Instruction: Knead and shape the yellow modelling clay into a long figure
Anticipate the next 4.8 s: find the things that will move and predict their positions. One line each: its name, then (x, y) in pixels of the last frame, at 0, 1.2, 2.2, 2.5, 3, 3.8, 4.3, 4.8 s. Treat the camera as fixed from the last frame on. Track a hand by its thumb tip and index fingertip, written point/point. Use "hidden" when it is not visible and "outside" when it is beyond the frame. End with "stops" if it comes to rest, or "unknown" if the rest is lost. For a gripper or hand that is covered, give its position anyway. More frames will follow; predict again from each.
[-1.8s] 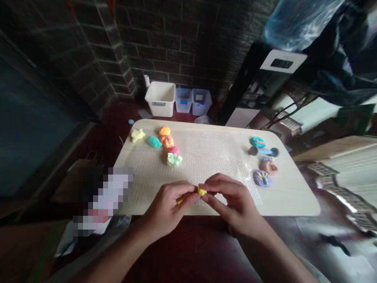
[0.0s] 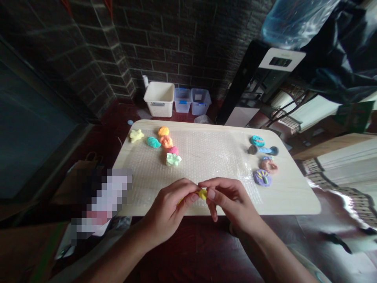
long yellow modelling clay: (201, 193) (205, 203) (204, 206) (202, 204) (204, 201) (187, 200) stops
left hand: (197, 195)/(203, 199) (201, 208)/(211, 203) (204, 205)/(209, 207) (201, 203)/(210, 202) (199, 203)/(209, 200) (196, 200)/(200, 199) (195, 199)/(201, 198) (195, 196)/(199, 195)
right hand: (207, 193)/(199, 187) (202, 211)/(199, 197) (208, 199)/(200, 195) (209, 203)/(199, 195) (204, 208)/(199, 194) (204, 204)/(200, 196) (203, 203)/(202, 185) (202, 204)/(199, 189)

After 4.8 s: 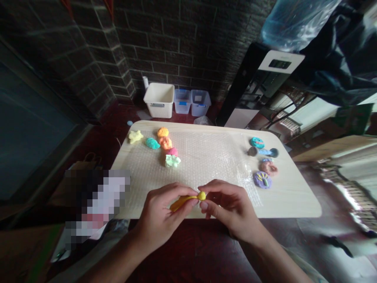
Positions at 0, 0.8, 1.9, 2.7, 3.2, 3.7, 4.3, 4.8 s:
long yellow modelling clay: (186, 200) (200, 199) (192, 199) (189, 197) (198, 199) (199, 201) (199, 198) (186, 215)
left hand: (194, 199)/(198, 198) (203, 205)/(205, 203) (203, 202)/(204, 195) (200, 200)/(200, 200) (200, 203)/(199, 199) (200, 201)/(198, 202) (200, 200)/(197, 199) (198, 196)/(199, 200)
right hand: (201, 208)/(198, 192) (204, 203)/(197, 193) (205, 199)/(199, 193) (203, 200)/(196, 193) (200, 206)/(191, 195) (200, 208)/(192, 197) (201, 207)/(195, 199) (207, 202)/(206, 203)

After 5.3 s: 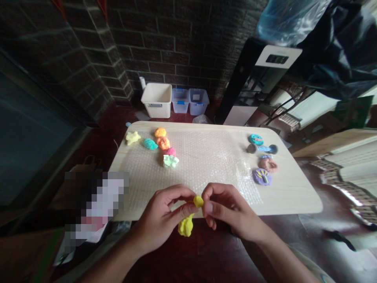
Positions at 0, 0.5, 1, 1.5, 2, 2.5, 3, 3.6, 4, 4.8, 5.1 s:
long yellow modelling clay: (188, 222) (196, 213) (201, 217) (195, 213) (190, 212) (190, 214) (193, 213) (192, 213) (190, 214) (192, 213) (192, 211)
left hand: (199, 204)/(199, 205) (203, 218)/(209, 218) (202, 219)/(209, 219) (203, 218)/(209, 221) (205, 219)/(209, 221) (205, 222)/(208, 220) (204, 220)/(207, 221) (204, 221)/(207, 220) (206, 223)/(209, 222) (204, 220)/(208, 220) (202, 216)/(206, 218)
right hand: (201, 209)/(205, 210) (201, 214)/(208, 219) (203, 208)/(209, 216) (198, 212)/(208, 220) (193, 224)/(207, 220) (193, 227)/(208, 223) (199, 214)/(206, 221) (194, 227)/(207, 222) (195, 225)/(207, 222) (199, 226)/(206, 221) (193, 229)/(206, 219)

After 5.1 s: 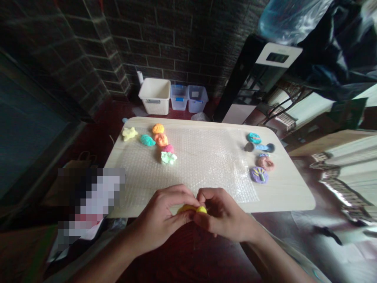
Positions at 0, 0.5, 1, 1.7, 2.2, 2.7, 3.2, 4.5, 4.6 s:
long yellow modelling clay: (190, 208) (198, 215) (195, 211) (183, 233) (179, 231) (199, 207) (186, 206) (192, 208) (193, 208)
left hand: (200, 213)/(204, 215) (203, 218)/(206, 218) (202, 215)/(207, 213) (202, 216)/(201, 217) (202, 213)/(204, 215) (201, 213)/(202, 220) (197, 206)/(198, 211) (199, 214)/(197, 215) (200, 214)/(200, 213)
right hand: (191, 226)/(203, 216) (202, 209)/(204, 216) (192, 232)/(205, 220) (203, 222)/(206, 216) (200, 221)/(198, 206) (200, 219)/(196, 206) (200, 209)/(190, 200) (198, 212)/(190, 208) (198, 211)/(190, 202)

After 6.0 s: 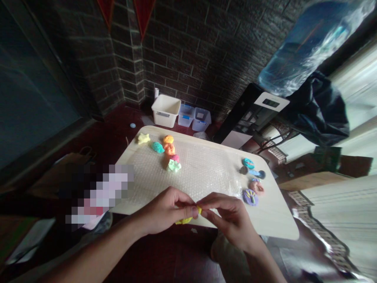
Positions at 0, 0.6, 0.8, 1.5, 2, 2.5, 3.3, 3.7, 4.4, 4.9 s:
long yellow modelling clay: (188, 219) (203, 198) (201, 198) (196, 199) (197, 200) (195, 199) stops
left hand: (204, 213)/(200, 218) (207, 202)/(205, 200) (204, 205)/(204, 203) (195, 201)/(197, 204) (193, 201)/(198, 204) (199, 202)/(201, 204) (201, 205)/(200, 206) (197, 205)/(199, 205) (197, 204)/(199, 206) (196, 201)/(198, 202)
right hand: (202, 212)/(197, 211) (205, 204)/(201, 197) (207, 201)/(203, 195) (202, 205)/(202, 199) (201, 205)/(199, 201) (202, 205)/(197, 201) (200, 207)/(196, 206) (201, 206)/(199, 204) (202, 208)/(196, 202) (203, 205)/(199, 196)

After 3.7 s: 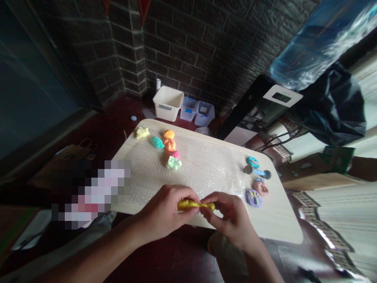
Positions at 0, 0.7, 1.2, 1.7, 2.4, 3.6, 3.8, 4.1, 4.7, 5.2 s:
long yellow modelling clay: (193, 204) (192, 205) (192, 203) (187, 203) (184, 209) (190, 197) (190, 197) (191, 199) (198, 197) (197, 200)
left hand: (197, 209)/(200, 209) (197, 208)/(199, 209) (196, 204)/(198, 205) (194, 181)/(197, 191) (200, 193)/(199, 203) (194, 200)/(193, 199) (196, 200)/(195, 198) (198, 201)/(196, 199) (196, 199)/(201, 196) (195, 205)/(204, 195)
right hand: (201, 210)/(199, 207) (202, 212)/(196, 205) (204, 209)/(200, 200) (208, 200)/(206, 185) (205, 199)/(203, 185) (200, 205)/(198, 199) (200, 205)/(199, 198) (201, 207)/(202, 197) (202, 207)/(200, 197) (199, 205)/(197, 202)

